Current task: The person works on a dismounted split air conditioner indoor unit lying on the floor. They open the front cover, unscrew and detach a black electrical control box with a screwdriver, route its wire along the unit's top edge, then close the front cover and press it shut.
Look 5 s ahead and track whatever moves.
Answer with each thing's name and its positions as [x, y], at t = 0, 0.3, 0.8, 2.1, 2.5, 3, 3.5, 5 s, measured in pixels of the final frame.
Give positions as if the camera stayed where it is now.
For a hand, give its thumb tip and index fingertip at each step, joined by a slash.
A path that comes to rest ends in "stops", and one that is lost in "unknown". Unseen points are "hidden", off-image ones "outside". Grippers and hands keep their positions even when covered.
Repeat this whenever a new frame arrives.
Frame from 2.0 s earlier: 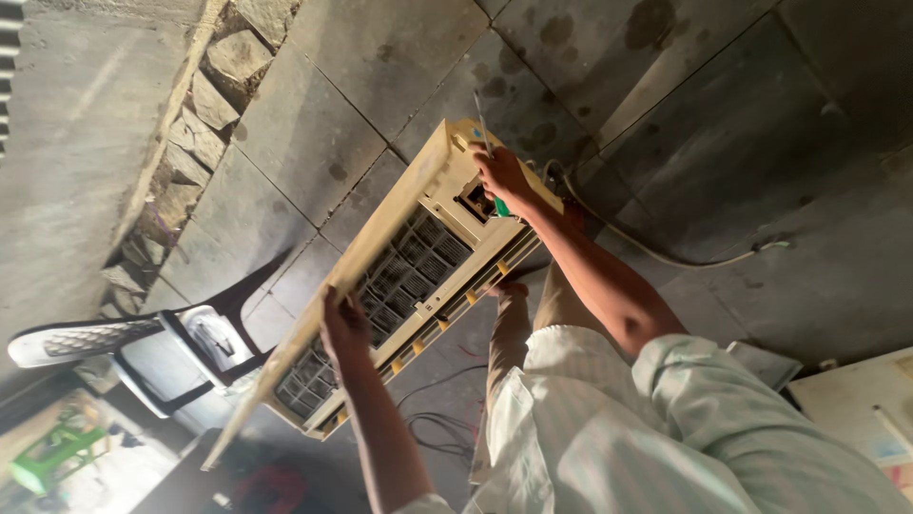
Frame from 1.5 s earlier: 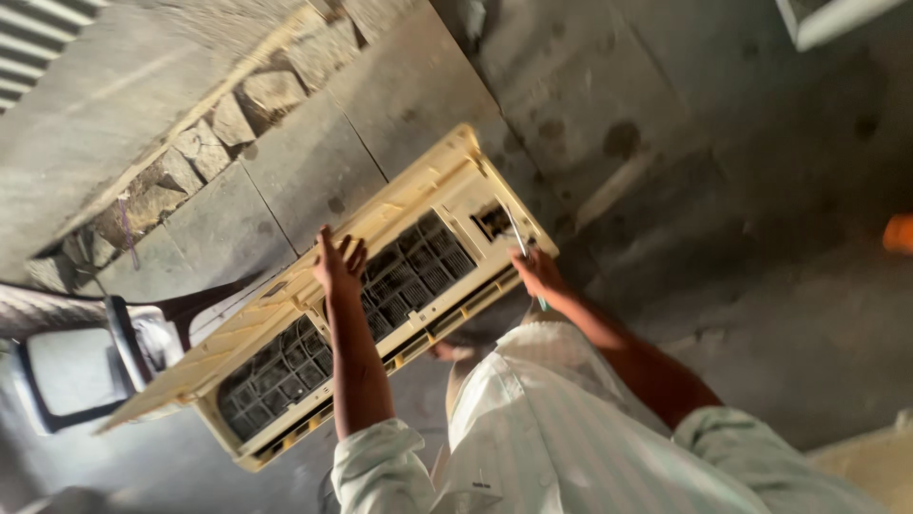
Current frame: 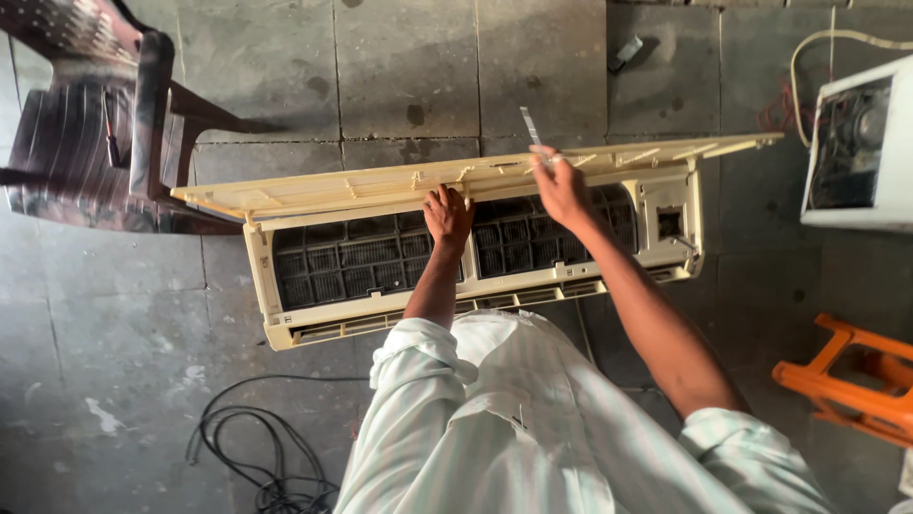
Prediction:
green-handled screwdriver: [548, 163] [539, 168] [539, 153] [562, 155] [565, 168] [562, 176] [558, 180] [501, 287]
left hand: [477, 190]/[447, 185] [482, 187]/[461, 182] [482, 187]/[458, 181] [301, 213]/[255, 230] [283, 206]/[276, 217] [288, 220]/[271, 214] [282, 221]/[273, 223] [478, 259]/[493, 270]
right hand: [531, 156]/[529, 145] [528, 165]/[526, 157] [525, 153]/[521, 146] [542, 155]/[537, 149] [543, 169]/[539, 162] [541, 178]/[537, 169] [537, 181]/[535, 172] [488, 264]/[482, 278]

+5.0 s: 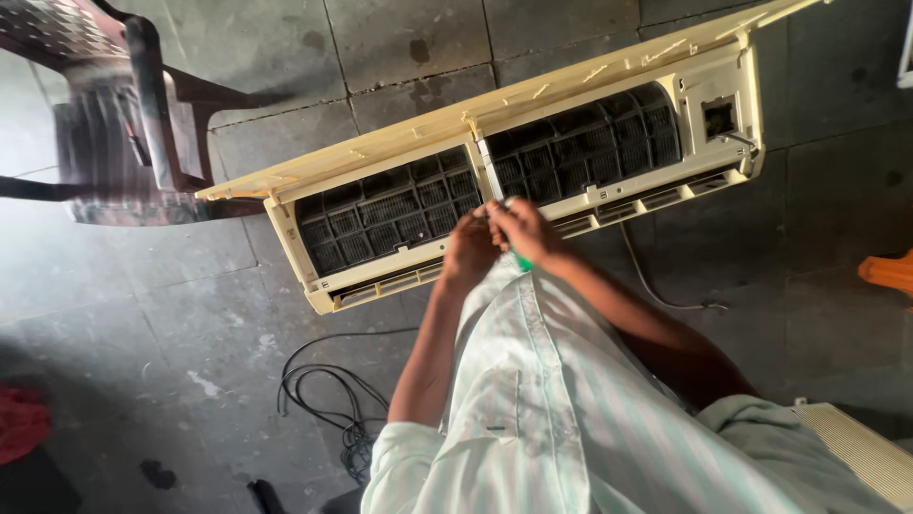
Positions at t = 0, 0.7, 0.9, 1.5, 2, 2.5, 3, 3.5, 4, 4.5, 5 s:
green-handled screwdriver: [511, 228] [485, 278] [533, 245] [575, 227] [640, 307] [641, 308] [645, 299] [616, 260] [490, 219] [476, 200] [489, 220]
cream air conditioner front cover: [482, 110] [482, 110] [482, 110] [482, 110] [482, 110] [482, 110] [482, 110] [455, 118] [479, 134] [475, 135] [498, 164]
left hand: [479, 200]/[498, 210] [499, 222]/[510, 241] [464, 224]/[486, 230] [519, 225]/[525, 227] [470, 138]/[452, 117] [465, 143]/[452, 130] [464, 140]/[450, 132] [414, 117]/[414, 85] [418, 167]/[428, 146] [413, 170]/[425, 149] [432, 218]/[442, 188]
right hand: [491, 204]/[488, 221] [477, 287]/[462, 277] [521, 245]/[505, 233] [564, 246]/[540, 232] [618, 312]/[602, 288] [621, 313]/[604, 292] [624, 304]/[606, 283] [598, 265]/[576, 258] [483, 186]/[468, 206] [463, 162]/[455, 190] [463, 182]/[463, 149]

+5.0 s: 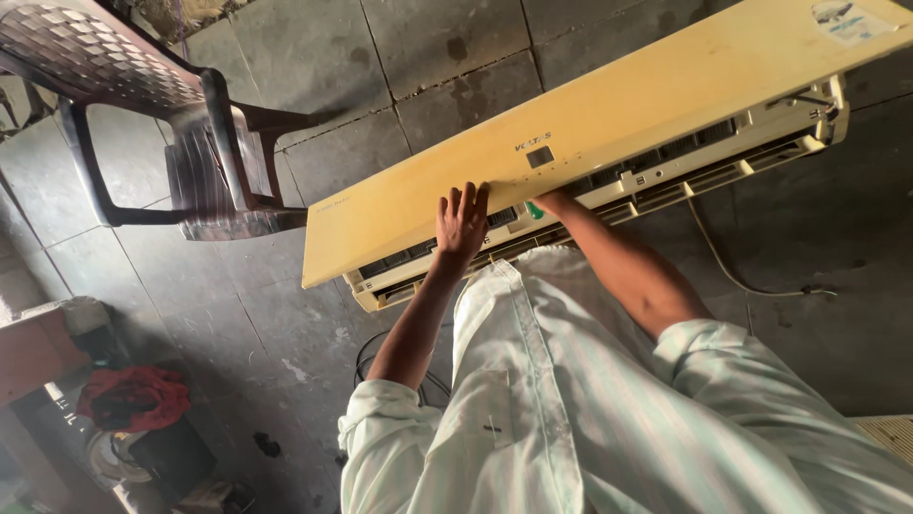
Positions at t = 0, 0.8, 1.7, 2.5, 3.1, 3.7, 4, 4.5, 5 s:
green-handled screwdriver: [532, 207] [513, 187] [521, 183] [512, 218] [471, 230] [462, 215] [514, 250] [545, 313] [563, 325]
cream air conditioner front cover: [539, 148] [517, 116] [494, 106] [489, 91] stops
left hand: [477, 209]/[484, 180] [452, 165]/[463, 144] [437, 123]/[433, 95] [370, 239]/[354, 242] [324, 204]/[305, 199] [321, 201]/[294, 185] [335, 196]/[317, 189] [346, 205]/[317, 200] [442, 241]/[454, 242]
right hand: [502, 172]/[501, 139] [500, 148]/[493, 171] [507, 154]/[504, 178] [493, 205]/[500, 224] [458, 220]/[468, 236] [450, 205]/[460, 222] [501, 225]/[500, 244] [546, 296]/[533, 308] [563, 309]/[546, 312]

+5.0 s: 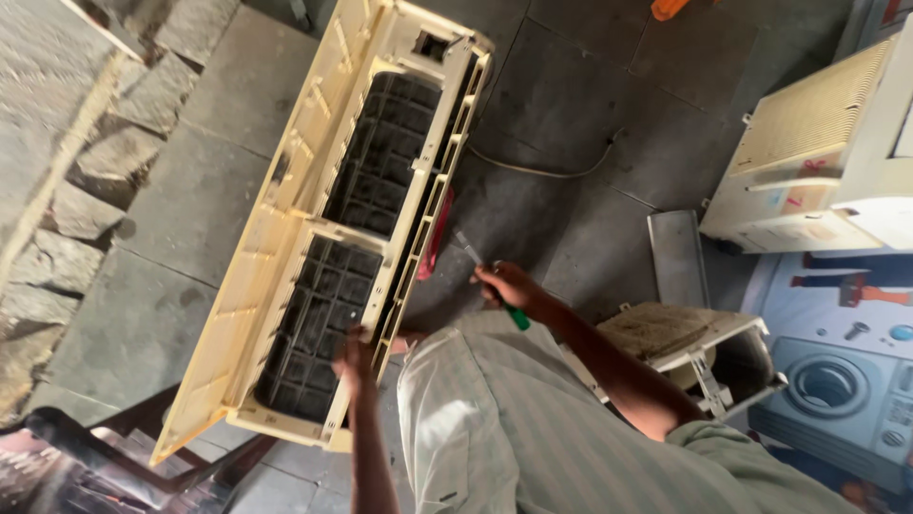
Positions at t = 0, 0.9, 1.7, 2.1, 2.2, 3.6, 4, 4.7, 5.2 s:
green-handled screwdriver: [491, 280] [531, 219] [524, 47] [510, 51] [512, 46] [518, 44] [497, 60] [433, 90] [465, 39]
black wired control box with digital display: hidden hidden hidden hidden hidden [499, 159] [501, 178] [417, 176] [429, 166]
left hand: [351, 321]/[365, 316] [546, 197]/[563, 204] [470, 161]/[483, 158] [513, 160]/[525, 155] [509, 155]/[525, 148] [493, 147]/[501, 134] [531, 55]/[527, 61] [432, 193]/[440, 150] [402, 190]/[406, 160]
right hand: [477, 269]/[472, 286] [544, 230]/[542, 218] [499, 43]/[495, 38] [479, 58]/[484, 65] [482, 60]/[492, 68] [512, 66]/[507, 64] [472, 74]/[481, 97] [454, 101]/[435, 119] [485, 77]/[473, 74]

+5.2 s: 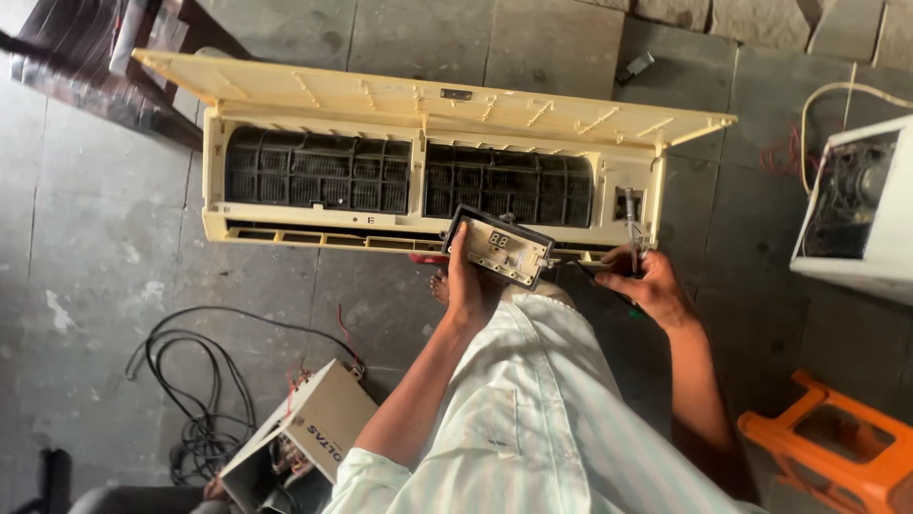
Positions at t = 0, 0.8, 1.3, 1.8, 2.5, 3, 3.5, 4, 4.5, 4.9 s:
green-handled screwdriver: [635, 250] [614, 240] [705, 314] [674, 300] [525, 242] [524, 232] [518, 251] [546, 231] [543, 235] [502, 220]
black wired control box with digital display: [499, 248] [531, 262] [577, 327] [564, 295] [531, 200] [524, 192] [523, 208] [496, 205] [477, 234] [464, 229]
left hand: [464, 229]/[496, 225] [460, 244]/[502, 226] [483, 274]/[537, 245] [479, 261]/[529, 231] [473, 188]/[524, 168] [470, 179]/[515, 160] [476, 189]/[516, 172] [450, 201]/[475, 182] [445, 229]/[451, 230] [442, 217]/[453, 222]
right hand: [604, 279]/[604, 266] [590, 243]/[590, 228] [674, 339]/[660, 315] [652, 309]/[639, 294] [537, 248]/[530, 185] [539, 235]/[537, 170] [532, 253]/[516, 226] [547, 241]/[535, 209] [538, 239]/[535, 231] [488, 252]/[497, 208]

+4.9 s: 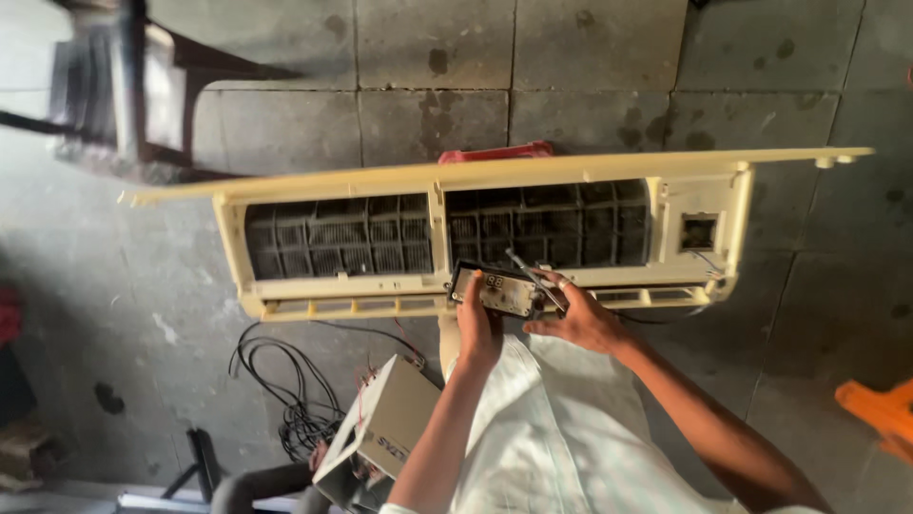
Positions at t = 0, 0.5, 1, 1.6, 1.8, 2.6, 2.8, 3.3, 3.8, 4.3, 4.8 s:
green-handled screwdriver: [539, 286] [554, 308] [544, 306] [513, 325] [506, 341] [537, 255] [546, 243] [542, 236] [548, 240] stops
black wired control box with digital display: [498, 291] [502, 291] [487, 284] hidden hidden [488, 237] [491, 223] [485, 213] stops
left hand: [473, 273]/[487, 273] [464, 291]/[472, 292] [435, 273]/[449, 264] [409, 278]/[444, 258] [414, 294]/[448, 276] [433, 248]/[449, 243] [439, 241]/[458, 231] [434, 226]/[450, 230] [428, 218]/[446, 224] [433, 226]/[440, 193] [443, 252]/[439, 198]
right hand: [524, 332]/[533, 266] [522, 298]/[523, 277] [527, 282]/[537, 289] [548, 287]/[537, 297] [547, 301]/[538, 313] [536, 236]/[539, 238] [531, 230]/[538, 199] [511, 240]/[538, 198] [507, 239]/[543, 203] [512, 240]/[542, 203] [515, 243]/[540, 206]

